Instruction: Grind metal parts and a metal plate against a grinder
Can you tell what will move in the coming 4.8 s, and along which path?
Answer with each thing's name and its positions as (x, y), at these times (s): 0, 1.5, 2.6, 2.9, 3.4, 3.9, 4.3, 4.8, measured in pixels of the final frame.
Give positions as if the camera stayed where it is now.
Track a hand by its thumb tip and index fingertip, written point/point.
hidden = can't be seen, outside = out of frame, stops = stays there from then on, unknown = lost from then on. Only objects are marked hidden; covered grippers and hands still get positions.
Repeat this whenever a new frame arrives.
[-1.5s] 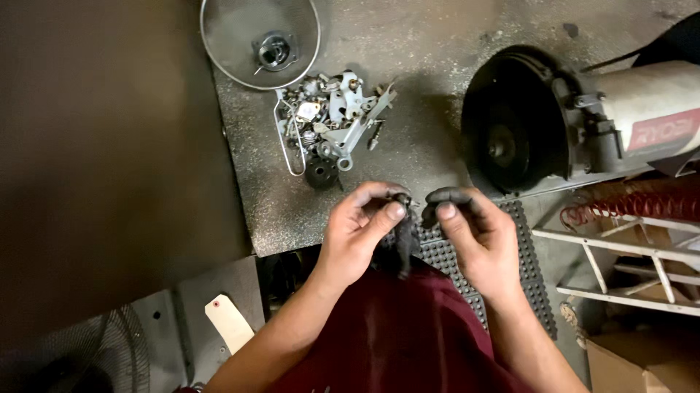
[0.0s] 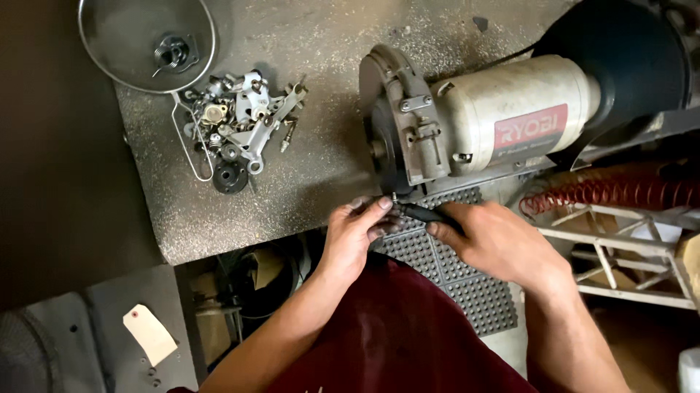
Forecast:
black metal shaft: (437, 216) (440, 204) (437, 201) (436, 200) (444, 193) (451, 218) (442, 225) (434, 208)
left hand: (391, 203)/(392, 202) (394, 201)/(394, 202) (394, 196)/(392, 197) (391, 196)/(394, 198) (389, 201)/(391, 199) (405, 216)/(415, 208) (399, 223)/(411, 219) (388, 207)/(394, 204)
right hand: (431, 228)/(450, 238) (447, 221)/(455, 215) (447, 218)/(454, 212) (445, 218)/(453, 211) (454, 212)/(455, 188) (459, 234)/(452, 210) (444, 244)/(453, 242) (429, 227)/(448, 233)

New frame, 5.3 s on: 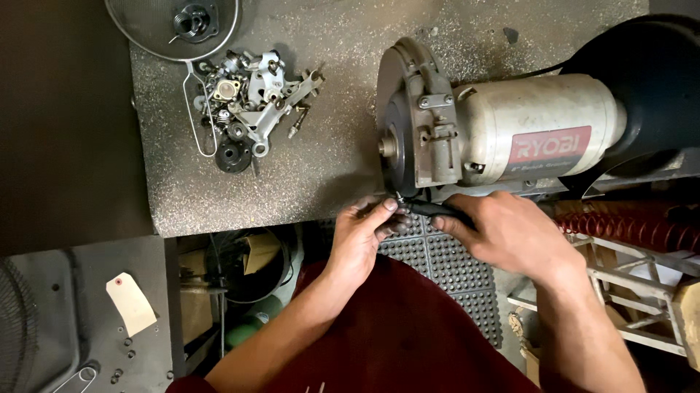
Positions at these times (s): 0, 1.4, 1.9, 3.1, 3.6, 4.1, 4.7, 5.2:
black metal shaft: (440, 211) (438, 207) (440, 225) (435, 212) (439, 212) (437, 217) (444, 208) (442, 206)
left hand: (395, 203)/(396, 201) (398, 201)/(396, 199) (400, 218)/(404, 215) (399, 205)/(401, 205) (399, 210)/(400, 210) (397, 218)/(400, 214) (404, 209)/(406, 215) (404, 205)/(404, 212)
right hand: (439, 223)/(454, 230) (441, 222)/(452, 232) (440, 242)/(448, 231) (439, 228)/(452, 227) (438, 230)/(453, 216) (438, 236)/(456, 224) (439, 223)/(464, 225) (440, 218)/(459, 231)

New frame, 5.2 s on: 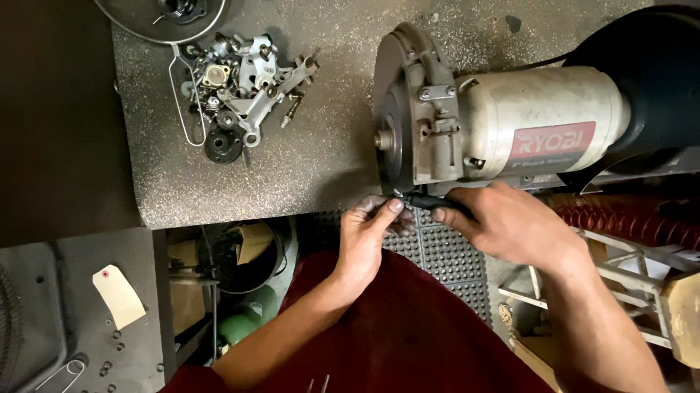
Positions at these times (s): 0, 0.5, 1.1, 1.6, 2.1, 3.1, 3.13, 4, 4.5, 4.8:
black metal shaft: (440, 203) (439, 204) (433, 208) (427, 207) (428, 208) (366, 299) (363, 299) (358, 305) (392, 273) (399, 246)
left hand: (401, 201)/(401, 208) (402, 202)/(402, 209) (398, 200)/(397, 210) (396, 199)/(395, 211) (397, 200)/(397, 209) (364, 313)/(366, 281) (362, 313)/(362, 281) (351, 304)/(357, 277) (392, 273)/(387, 254) (400, 216)/(392, 211)
right hand: (438, 216)/(456, 229) (436, 214)/(457, 231) (434, 215)/(457, 239) (431, 210)/(451, 238) (429, 212)/(452, 236) (393, 320)/(396, 255) (390, 319)/(395, 262) (378, 301)/(393, 287) (422, 261)/(413, 261) (414, 198)/(410, 215)

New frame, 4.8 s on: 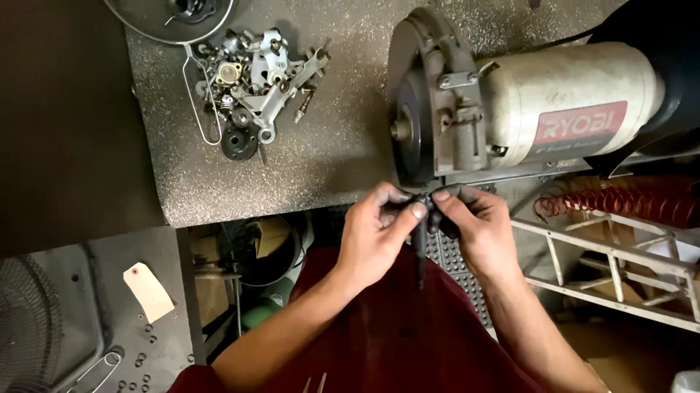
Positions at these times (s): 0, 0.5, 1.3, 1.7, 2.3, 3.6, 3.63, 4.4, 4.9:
black metal shaft: (420, 240) (430, 237) (430, 235) (425, 226) (429, 222) (423, 255) (422, 259) (264, 262) (205, 246)
left hand: (421, 209)/(412, 205) (421, 193)/(415, 202) (415, 194)/(410, 203) (412, 189)/(408, 197) (416, 187)/(412, 195) (400, 232)/(399, 228) (399, 237)/(397, 232) (240, 277)/(232, 259) (148, 215)/(163, 204)
right hand: (435, 191)/(430, 208) (436, 184)/(432, 204) (433, 188)/(429, 202) (416, 228)/(427, 217) (418, 224)/(429, 217) (414, 265)/(433, 250) (412, 270)/(432, 252) (272, 256)/(281, 258) (204, 208)/(210, 196)

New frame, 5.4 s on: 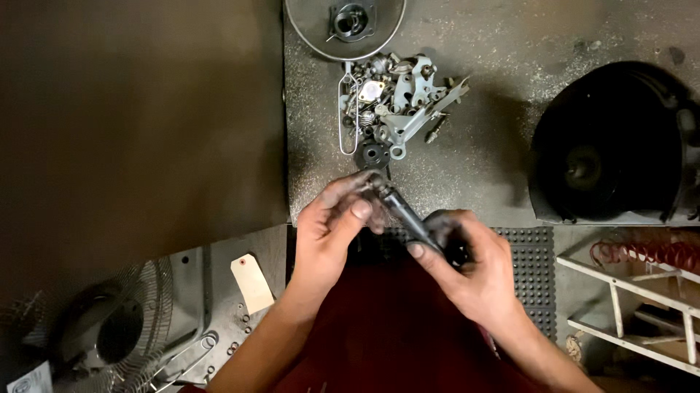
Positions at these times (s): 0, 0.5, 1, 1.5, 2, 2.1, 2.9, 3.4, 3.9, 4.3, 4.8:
black metal shaft: (412, 224) (411, 183) (415, 168) (408, 164) (375, 141) (348, 56) (349, 15) stops
small silver threaded pin: (436, 129) (436, 129) (436, 129) (436, 129) (436, 129) (436, 129) (436, 129) (439, 133) (495, 207) (536, 243) (565, 254)
long silver metal bracket: (425, 116) (425, 116) (425, 116) (425, 116) (425, 116) (425, 116) (435, 98) (438, 95) (421, 100) stops
left hand: (367, 207)/(373, 180) (348, 170)/(354, 171) (341, 169)/(354, 181) (336, 167)/(351, 177) (374, 138)/(372, 132) (345, 86)/(346, 90) (408, 128)/(411, 100) (436, 142)/(433, 129) (485, 211)/(488, 195) (544, 246)/(550, 231) (571, 259)/(574, 238)
right hand: (412, 244)/(428, 231) (461, 193)/(463, 180) (483, 177)/(489, 155) (471, 169)/(471, 150) (450, 138)/(479, 100) (434, 153)/(451, 123) (453, 205)/(448, 198) (471, 218)/(466, 211) (512, 219)/(515, 201) (556, 257)/(562, 242) (593, 271)/(602, 258)

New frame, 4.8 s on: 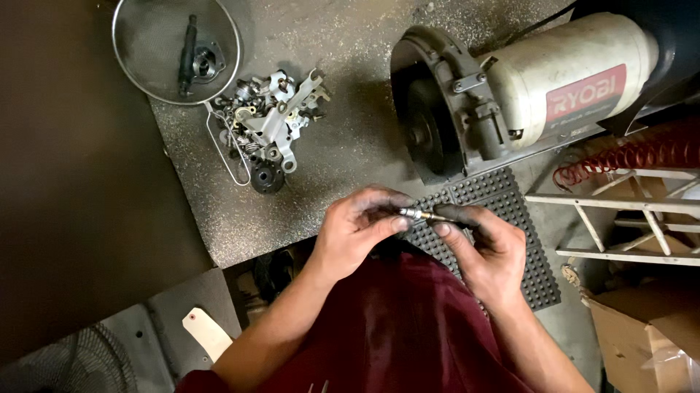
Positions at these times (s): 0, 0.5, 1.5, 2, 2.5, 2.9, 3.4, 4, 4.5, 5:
small silver threaded pin: (424, 215) (446, 192) (443, 180) (442, 179) (442, 179) (446, 184) (442, 180) (446, 181) (450, 179) (442, 180)
left hand: (405, 224)/(404, 203) (438, 195)/(437, 192) (432, 180)/(432, 183) stops
right hand: (439, 225)/(441, 211) (452, 202)/(454, 197) (458, 180)/(462, 215) (460, 177)/(456, 203) (464, 171)/(458, 200) (449, 194)/(454, 199) (457, 182)/(460, 213) (463, 177)/(455, 204) (474, 167)/(458, 198) (456, 184)/(455, 196)

